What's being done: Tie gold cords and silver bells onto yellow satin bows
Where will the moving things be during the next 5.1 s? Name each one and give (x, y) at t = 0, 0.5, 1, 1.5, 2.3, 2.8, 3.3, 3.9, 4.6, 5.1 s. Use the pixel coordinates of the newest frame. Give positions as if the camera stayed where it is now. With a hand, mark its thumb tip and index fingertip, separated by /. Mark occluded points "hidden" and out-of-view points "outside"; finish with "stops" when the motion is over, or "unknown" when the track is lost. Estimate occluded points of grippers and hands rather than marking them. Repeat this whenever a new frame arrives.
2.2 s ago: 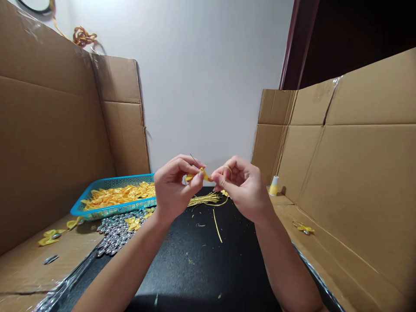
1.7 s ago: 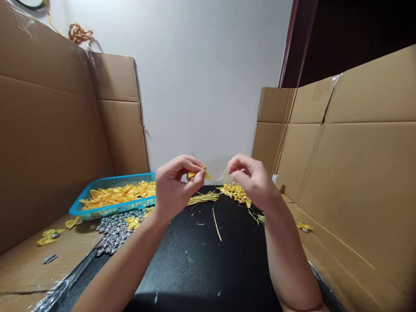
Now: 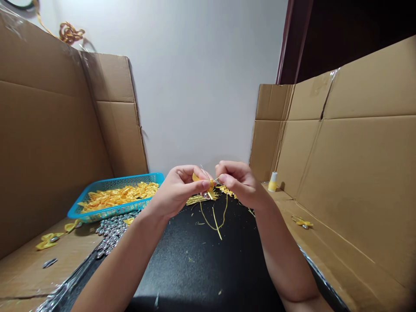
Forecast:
yellow satin bow with silver bell: (207, 184) (207, 180) (210, 183) (209, 184) (207, 180) (213, 184) (214, 189) (207, 196) (203, 200) (202, 199)
thin gold cord: (215, 228) (212, 231) (220, 227) (218, 229) (221, 222) (217, 228) (223, 226) (207, 237) (201, 241) (199, 245)
left hand: (217, 183)/(207, 187) (214, 177)/(190, 175) (217, 181)/(209, 158) (214, 180)/(207, 180) (211, 178)/(206, 176) (215, 182)/(210, 181) (212, 187)/(211, 192) (202, 194)/(201, 201) (198, 195)/(200, 203) (202, 195)/(201, 202)
right hand: (218, 177)/(226, 187) (221, 190)/(232, 196) (225, 188)/(239, 194) (224, 175)/(231, 188) (222, 180)/(230, 193) (216, 183)/(228, 197) (221, 190)/(236, 197) (213, 196)/(227, 203) (210, 200)/(223, 208) (206, 200)/(219, 206)

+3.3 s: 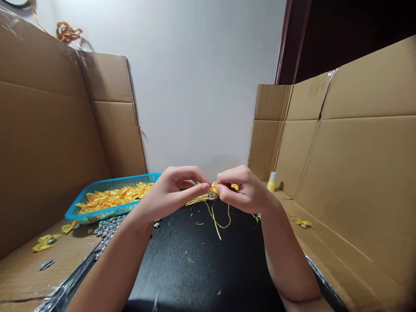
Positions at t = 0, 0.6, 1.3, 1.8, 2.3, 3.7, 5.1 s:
yellow satin bow with silver bell: (213, 189) (206, 196) (202, 201) (201, 200) (206, 193) (207, 191) (213, 195)
thin gold cord: (222, 226) (206, 237) (200, 241) (198, 246) (209, 246) (206, 224) (222, 213)
left hand: (211, 187)/(210, 193) (201, 195)/(200, 201) (197, 196)/(198, 204) (201, 195)/(200, 203) (189, 190)/(191, 192) (195, 187)/(198, 191) (208, 189)/(214, 193)
right hand: (219, 190)/(235, 197) (212, 196)/(226, 203) (209, 201)/(222, 208) (205, 201)/(218, 207) (214, 194)/(227, 203) (213, 185)/(216, 196) (221, 187)/(228, 198)

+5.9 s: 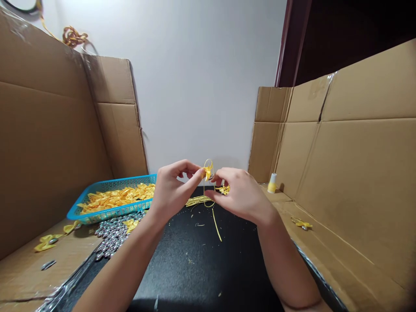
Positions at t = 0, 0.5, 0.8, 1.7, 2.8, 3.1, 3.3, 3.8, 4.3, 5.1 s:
yellow satin bow with silver bell: (208, 172) (209, 170) (210, 170) (212, 171) (212, 176) (216, 187) (216, 198) (216, 189) (216, 192) (219, 199)
thin gold cord: (208, 203) (204, 198) (210, 206) (205, 210) (208, 216) (201, 225) (207, 233) (215, 217) (218, 215) (221, 221)
left hand: (203, 169)/(204, 177) (202, 171)/(204, 176) (204, 173)/(204, 178) (203, 174)/(204, 178) (205, 179)/(206, 183) (205, 183)/(208, 186) (209, 188)/(211, 194) (209, 185)/(211, 188) (208, 184)/(210, 188) (212, 192)/(212, 199)
right hand: (208, 192)/(214, 189) (208, 183)/(215, 200) (210, 183)/(219, 200) (210, 183)/(221, 200) (214, 179)/(212, 177) (221, 176)/(210, 183) (217, 185)/(218, 195) (216, 179)/(217, 186) (214, 181)/(217, 190) (217, 193)/(230, 189)

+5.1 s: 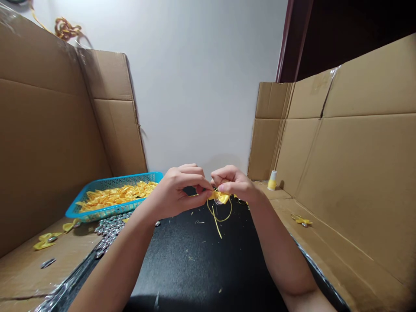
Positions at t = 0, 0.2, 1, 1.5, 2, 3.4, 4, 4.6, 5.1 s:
yellow satin bow with silver bell: (219, 197) (218, 196) (215, 195) (214, 197) (218, 195) (214, 254) (211, 262) (211, 263) (210, 269)
thin gold cord: (221, 219) (214, 214) (214, 211) (215, 214) (218, 209) hidden hidden (218, 254) (216, 253)
left hand: (212, 189)/(212, 197) (210, 187)/(211, 193) (206, 185)/(204, 192) (205, 185)/(205, 192) (208, 186)/(208, 193) (210, 254)/(207, 261) (210, 271)/(204, 260) (208, 267)/(204, 259) (206, 267)/(205, 263)
right hand: (217, 191)/(230, 186) (216, 191)/(231, 186) (213, 189)/(213, 188) (212, 194)/(213, 192) (214, 188)/(217, 186) (215, 244)/(219, 249) (217, 269)/(215, 273) (214, 274)/(211, 277) (215, 273)/(212, 275)

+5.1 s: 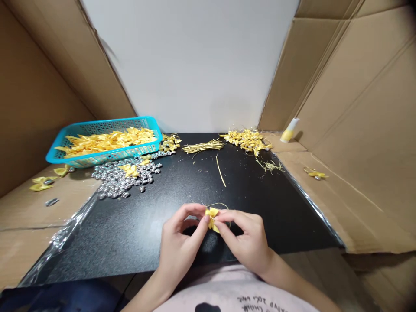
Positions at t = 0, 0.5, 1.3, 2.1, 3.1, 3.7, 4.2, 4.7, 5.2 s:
yellow satin bow with silver bell: (212, 218) (214, 217) (218, 216) (217, 214) (215, 216) (215, 227) (213, 229) (213, 230) (216, 227)
thin gold cord: (219, 205) (219, 204) (231, 222) (230, 221) (231, 225) (221, 207) stops
left hand: (208, 215)/(206, 212) (205, 219)/(210, 217) (205, 223)/(208, 229) (207, 225)/(207, 234) (207, 228)/(208, 235) (208, 230)/(208, 236) (208, 231)/(207, 239) (207, 232)/(207, 241) (206, 229)/(211, 234)
right hand: (217, 223)/(214, 226) (220, 218)/(217, 223) (218, 219)/(216, 220) (218, 216)/(218, 222) (217, 222)/(217, 226) (215, 224)/(215, 228) (213, 227)/(215, 235) (216, 227)/(214, 234) (219, 224)/(217, 231)

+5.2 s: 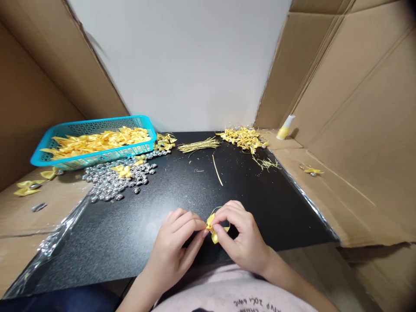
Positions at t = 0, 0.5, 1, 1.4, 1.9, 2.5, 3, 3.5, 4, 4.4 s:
yellow satin bow with silver bell: (213, 228) (209, 230) (208, 235) (207, 232) (211, 229) (208, 228) (207, 223) (209, 225) (210, 224) (211, 220)
thin gold cord: (217, 208) (218, 209) (216, 209) (217, 208) (207, 241) hidden hidden hidden hidden hidden
left hand: (203, 230)/(208, 235) (198, 228)/(202, 235) (199, 228)/(204, 235) (200, 226)/(204, 231) (199, 228)/(205, 233) (198, 224)/(203, 227) (202, 224)/(199, 220) (201, 225)/(200, 225) (201, 225)/(200, 227) (204, 225)/(201, 221)
right hand: (216, 225)/(214, 232) (221, 223)/(217, 227) (214, 229)/(212, 234) (212, 228)/(213, 234) (216, 218)/(216, 228) (214, 225)/(213, 234) (212, 225)/(211, 233) (215, 220)/(214, 231) (217, 219)/(214, 229) (219, 217)/(217, 226)

